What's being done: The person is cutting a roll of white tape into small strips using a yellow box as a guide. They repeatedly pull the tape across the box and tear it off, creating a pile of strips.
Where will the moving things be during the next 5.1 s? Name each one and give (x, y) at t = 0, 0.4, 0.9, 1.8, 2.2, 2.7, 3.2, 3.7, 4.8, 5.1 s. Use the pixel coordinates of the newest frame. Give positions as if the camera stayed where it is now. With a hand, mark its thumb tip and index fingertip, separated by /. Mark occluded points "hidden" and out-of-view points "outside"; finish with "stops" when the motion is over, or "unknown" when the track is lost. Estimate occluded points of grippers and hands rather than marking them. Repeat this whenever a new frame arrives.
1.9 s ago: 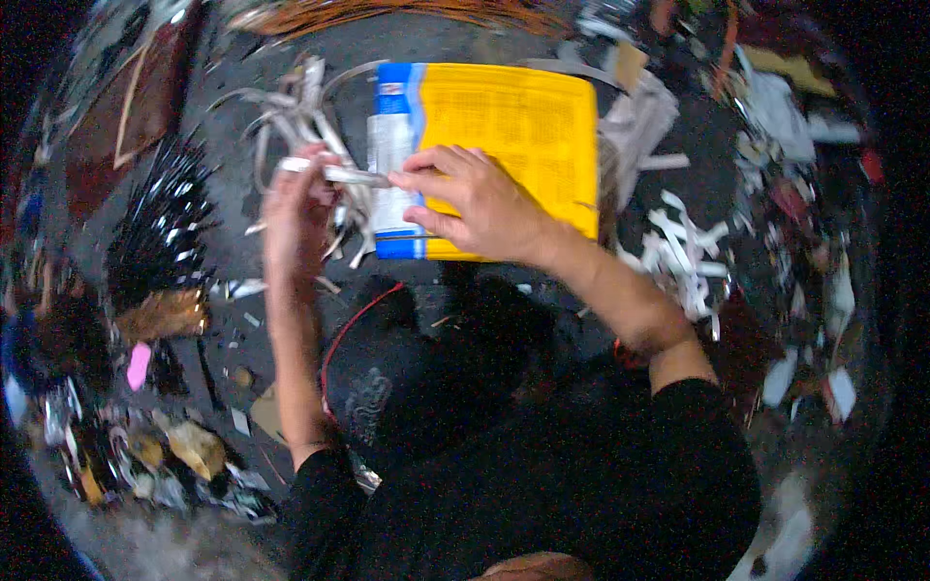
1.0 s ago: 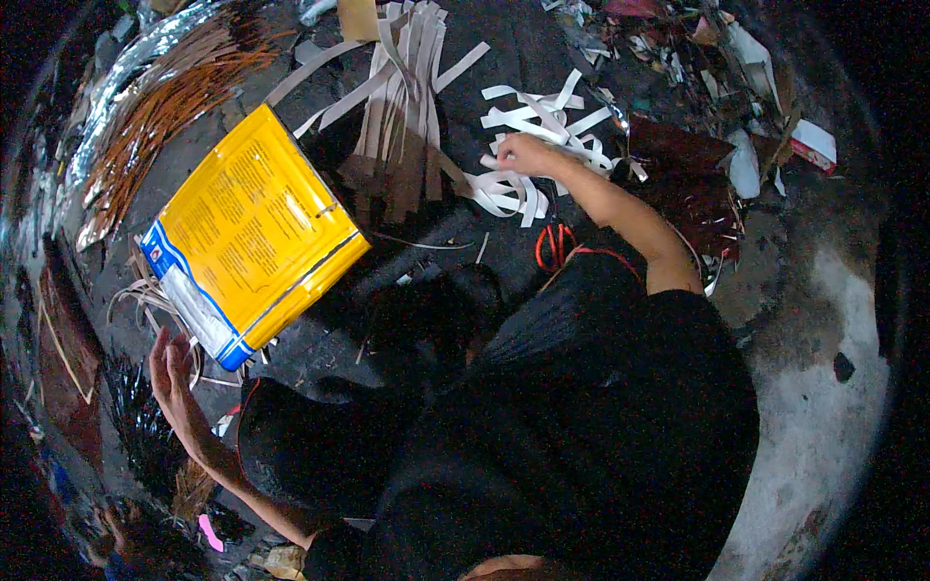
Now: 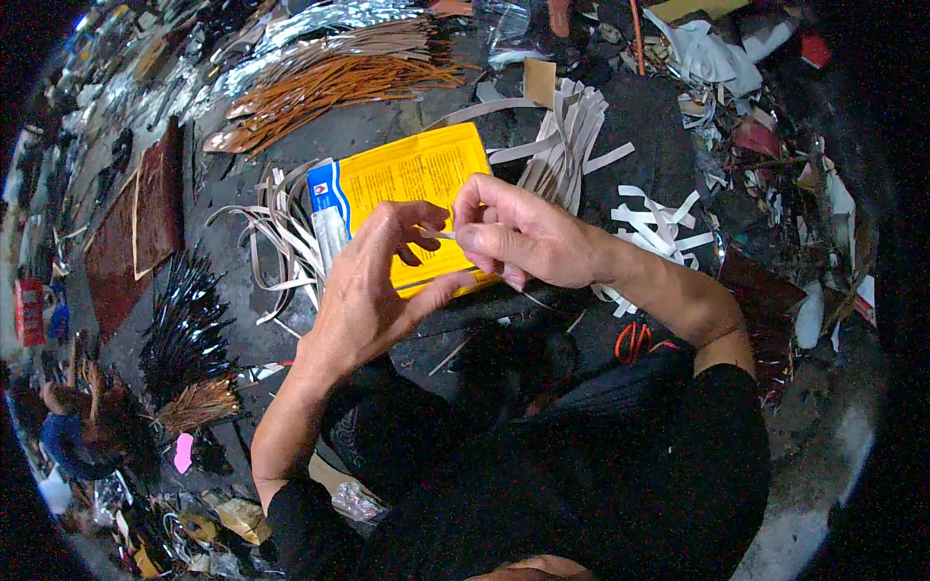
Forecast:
white tape strip: (487, 254) (474, 231) (438, 237) (452, 234) (447, 237) (445, 239) (449, 237) (437, 246) (379, 253) (377, 257)
left hand: (453, 276)/(434, 226) (319, 244)/(317, 243) (326, 256)/(329, 250) (325, 255)/(332, 258) (322, 254)/(332, 258) (324, 258)/(333, 260) (320, 263)/(327, 264) (286, 281)/(314, 262) (325, 256)/(333, 256) (327, 255)/(335, 259)
right hand: (466, 236)/(466, 234) (516, 247)/(516, 226) (534, 187)/(543, 185) (359, 255)/(340, 249) (346, 264)/(340, 251) (347, 264)/(338, 253) (349, 263)/(338, 253) (348, 261)/(338, 251) (351, 264)/(352, 249) (356, 265)/(351, 250)

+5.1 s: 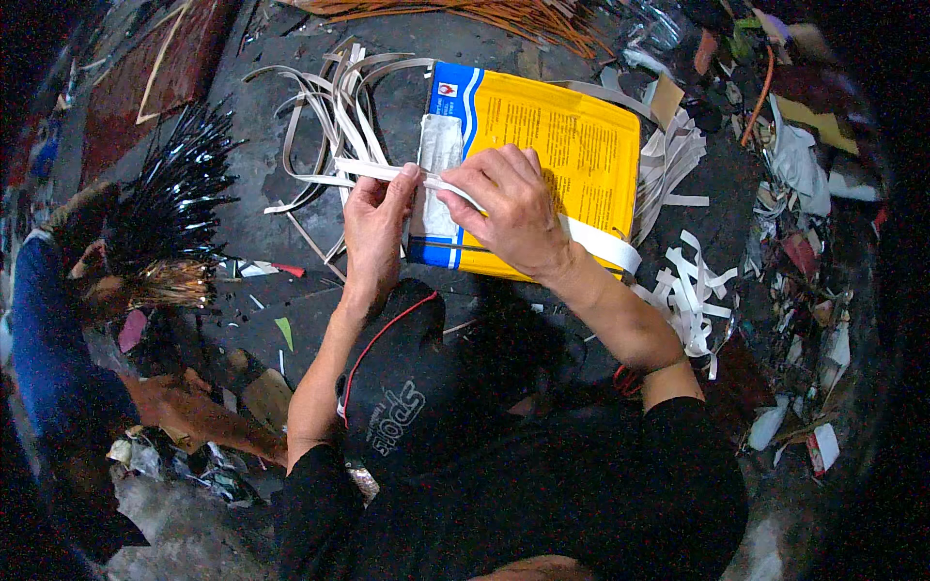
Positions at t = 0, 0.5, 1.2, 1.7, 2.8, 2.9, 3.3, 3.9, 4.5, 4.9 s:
white tape strip: (477, 200) (548, 210) (478, 198) (420, 174) (382, 172) (380, 173) (360, 172) (340, 178) (336, 177) (304, 119)
left hand: (411, 170)/(414, 177) (408, 164)/(413, 177) (383, 159)/(393, 166) (376, 163)/(381, 173) (403, 170)/(409, 185) (399, 170)/(407, 184) (388, 171)/(392, 185) (360, 173)/(368, 184) (317, 171)/(327, 177) (283, 146)/(284, 127)
right hand: (450, 200)/(455, 180) (436, 189)/(439, 173) (441, 191)/(437, 171) (440, 188)/(437, 171) (443, 192)/(440, 177) (447, 195)/(444, 180) (443, 190)/(444, 180) (439, 193)/(441, 182) (441, 202)/(427, 182) (709, 164)/(707, 152)

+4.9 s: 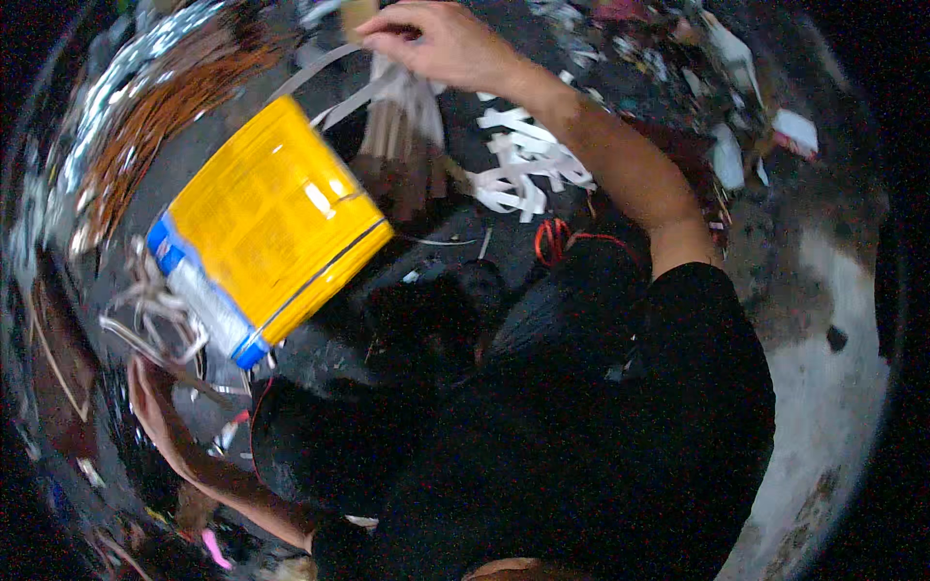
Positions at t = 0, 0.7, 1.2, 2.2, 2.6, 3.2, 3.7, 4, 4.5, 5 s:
white tape strip: hidden hidden (522, 151) (346, 241) (310, 245) (307, 228) (307, 233) (303, 240) stops
left hand: (142, 372)/(136, 356) (178, 330)/(172, 312) (169, 329)/(162, 309) (282, 325)/(286, 315) (223, 340)/(224, 341) (205, 319)/(207, 316) stops
right hand: (365, 60)/(366, 48) (522, 181)/(520, 171) (519, 150)/(522, 150) (374, 231)/(383, 215) (447, 132)/(460, 131) (211, 299)/(205, 290) (224, 296)/(206, 300) (224, 313)/(208, 307) stops

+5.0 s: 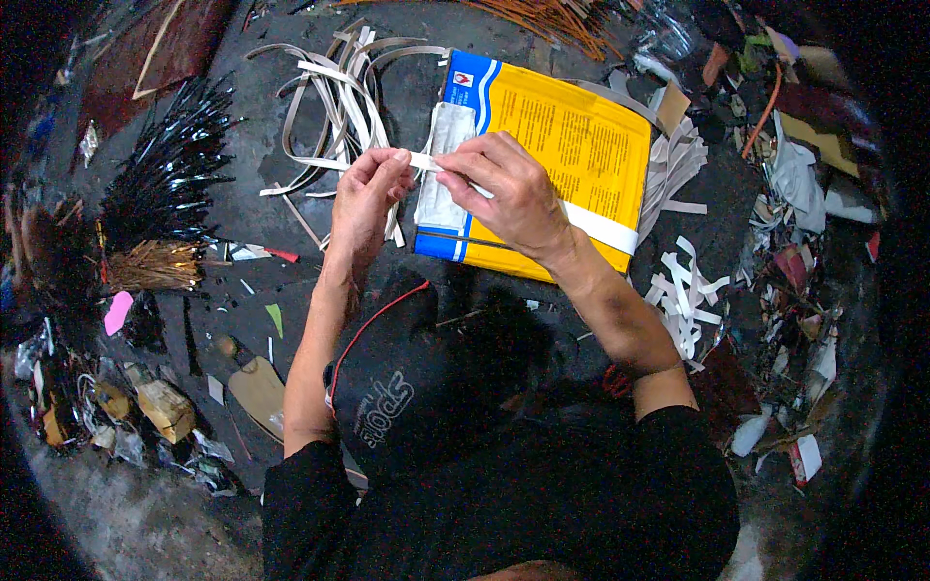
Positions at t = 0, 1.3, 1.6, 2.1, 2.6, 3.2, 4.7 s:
white tape strip: (573, 215) (478, 189) (431, 168) (426, 167) (407, 167) (367, 167) (341, 167)
left hand: (400, 154)/(406, 159) (392, 157)/(398, 166) (374, 157)/(379, 163) (386, 145)/(404, 156) (393, 160)/(398, 170) (364, 163)/(371, 169) (341, 150)/(372, 153)

